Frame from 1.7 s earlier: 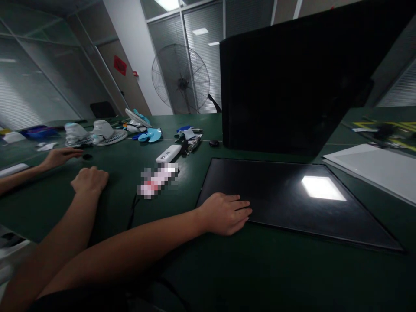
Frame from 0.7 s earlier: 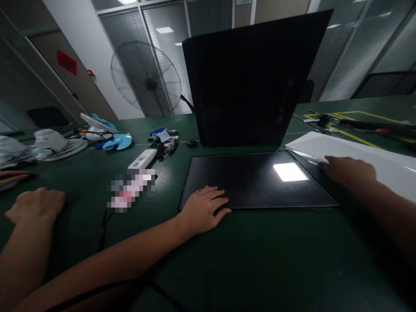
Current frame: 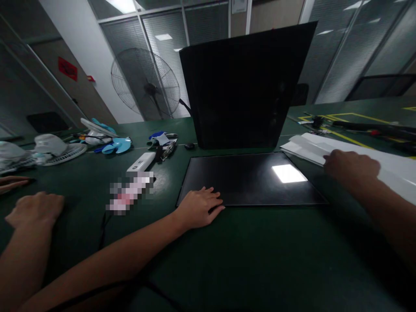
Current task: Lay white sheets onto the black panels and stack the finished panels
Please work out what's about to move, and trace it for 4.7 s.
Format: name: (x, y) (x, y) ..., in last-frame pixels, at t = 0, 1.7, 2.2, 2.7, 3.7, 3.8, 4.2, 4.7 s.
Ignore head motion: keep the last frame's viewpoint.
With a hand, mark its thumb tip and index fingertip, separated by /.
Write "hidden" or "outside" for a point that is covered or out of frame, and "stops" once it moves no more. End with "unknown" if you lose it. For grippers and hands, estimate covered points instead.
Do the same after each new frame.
glossy translucent sheet: (348, 163) (244, 179) (244, 179) (244, 179) hidden hidden hidden hidden
white sheet: hidden (370, 168) (358, 167) (271, 179) (244, 179) (244, 179) (244, 179) hidden
matte translucent sheet: hidden hidden hidden hidden (372, 170) (371, 173) (307, 188) (257, 177)
thin white sheet: hidden hidden hidden hidden (375, 170) (375, 173) (263, 177) (242, 179)
left hand: (222, 208)/(223, 203) (222, 206)/(224, 191) unknown
right hand: (326, 156)/(334, 159) (311, 159)/(321, 159) (315, 147)/(322, 147) (249, 204)/(244, 197) (319, 156)/(325, 155) (313, 156)/(317, 154) (248, 201)/(243, 184) (257, 190)/(256, 184)

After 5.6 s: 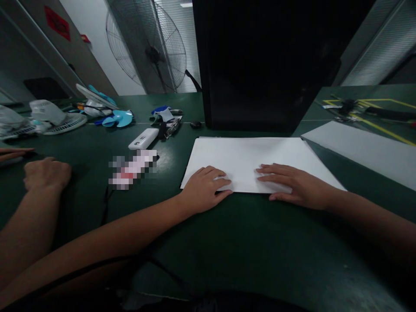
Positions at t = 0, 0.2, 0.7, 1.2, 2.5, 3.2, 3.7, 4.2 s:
opaque white sheet: (367, 149) (367, 149) (393, 157) hidden (267, 165) (261, 164) stops
left hand: (231, 192)/(231, 184) (231, 192)/(232, 185) (232, 192)/(231, 177) (232, 192)/(230, 178) (233, 193)/(221, 170) (233, 191)/(221, 166) stops
right hand: (272, 198)/(257, 180) (287, 173)/(276, 158) (351, 150)/(361, 150) unknown

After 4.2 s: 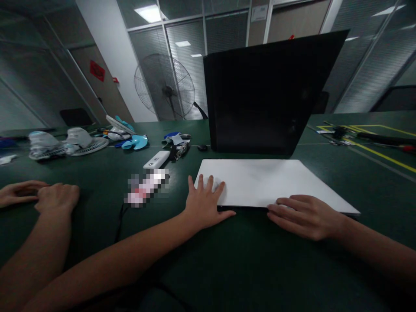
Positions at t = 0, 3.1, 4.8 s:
black flat panel: (263, 185) hidden (261, 195)
opaque white sheet: (263, 183) (410, 172) (410, 172)
left hand: (236, 214)/(225, 183) (231, 211)/(235, 207) (244, 230)/(250, 206)

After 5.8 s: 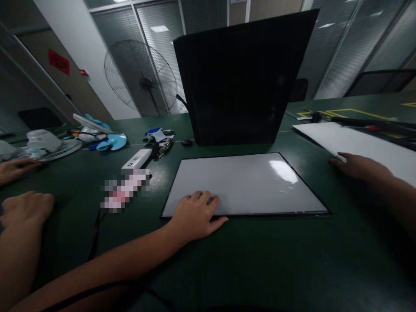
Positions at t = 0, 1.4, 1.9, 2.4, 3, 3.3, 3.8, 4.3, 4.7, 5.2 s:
matte translucent sheet: (358, 149) (229, 185) (234, 186) (234, 186) (234, 186) hidden hidden hidden hidden hidden
thin white sheet: hidden hidden (368, 150) (313, 161) (237, 175) (233, 185) (233, 186) (233, 186) (233, 186) hidden
opaque white sheet: (367, 151) (367, 151) (367, 151) (367, 151) (367, 151) (367, 151) (364, 150) (349, 163) (241, 170) (226, 186)
left hand: (225, 218)/(217, 200) (227, 220)/(223, 201) (225, 219)/(224, 201) (224, 219)/(224, 201) (225, 218)/(220, 212) (224, 219)/(225, 206) (223, 220)/(224, 206) (224, 221)/(225, 205) (223, 220)/(224, 205) (225, 219)/(226, 210)
right hand: (331, 156)/(342, 155) (275, 203)/(260, 200) (335, 159)/(346, 156) unknown

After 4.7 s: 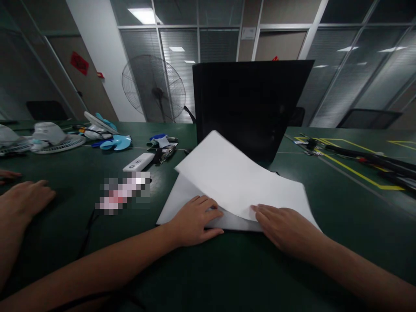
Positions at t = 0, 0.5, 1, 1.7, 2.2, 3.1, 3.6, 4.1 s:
black flat panel: (234, 201) (234, 201) (234, 201) (234, 201) (234, 201) (232, 196) (233, 194) (234, 190)
opaque white sheet: (244, 184) (231, 197) (233, 198) (232, 197) (232, 197) (230, 195) (233, 192) (236, 185)
left hand: (221, 233)/(223, 217) (223, 232)/(224, 222) (223, 234)/(225, 220) (222, 235)/(225, 219) (223, 232)/(224, 219) (215, 204)/(210, 191) (200, 191)/(193, 181) (215, 202)/(209, 186)
right hand: (266, 225)/(254, 215) (271, 231)/(255, 221) (264, 240)/(249, 219) (267, 231)/(254, 218) (266, 233)/(250, 217) (267, 231)/(251, 201) (267, 226)/(253, 209) (277, 221)/(262, 215)

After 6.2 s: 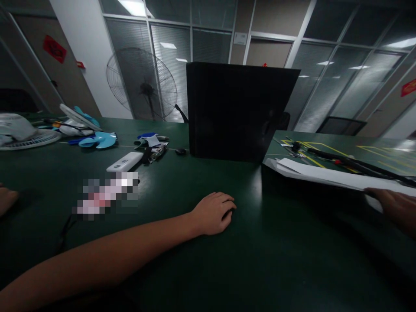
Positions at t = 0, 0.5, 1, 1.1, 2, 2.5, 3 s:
black flat panel: hidden hidden hidden (261, 215) (235, 195) stops
glossy translucent sheet: hidden hidden (346, 210) (346, 210) (315, 199) (266, 209) (238, 197)
left hand: (232, 215)/(237, 209) (232, 212)/(237, 205) (304, 300)/(298, 278) (297, 294)/(298, 262) (225, 228)/(230, 202) (229, 232)/(221, 207) (226, 229)/(216, 205)

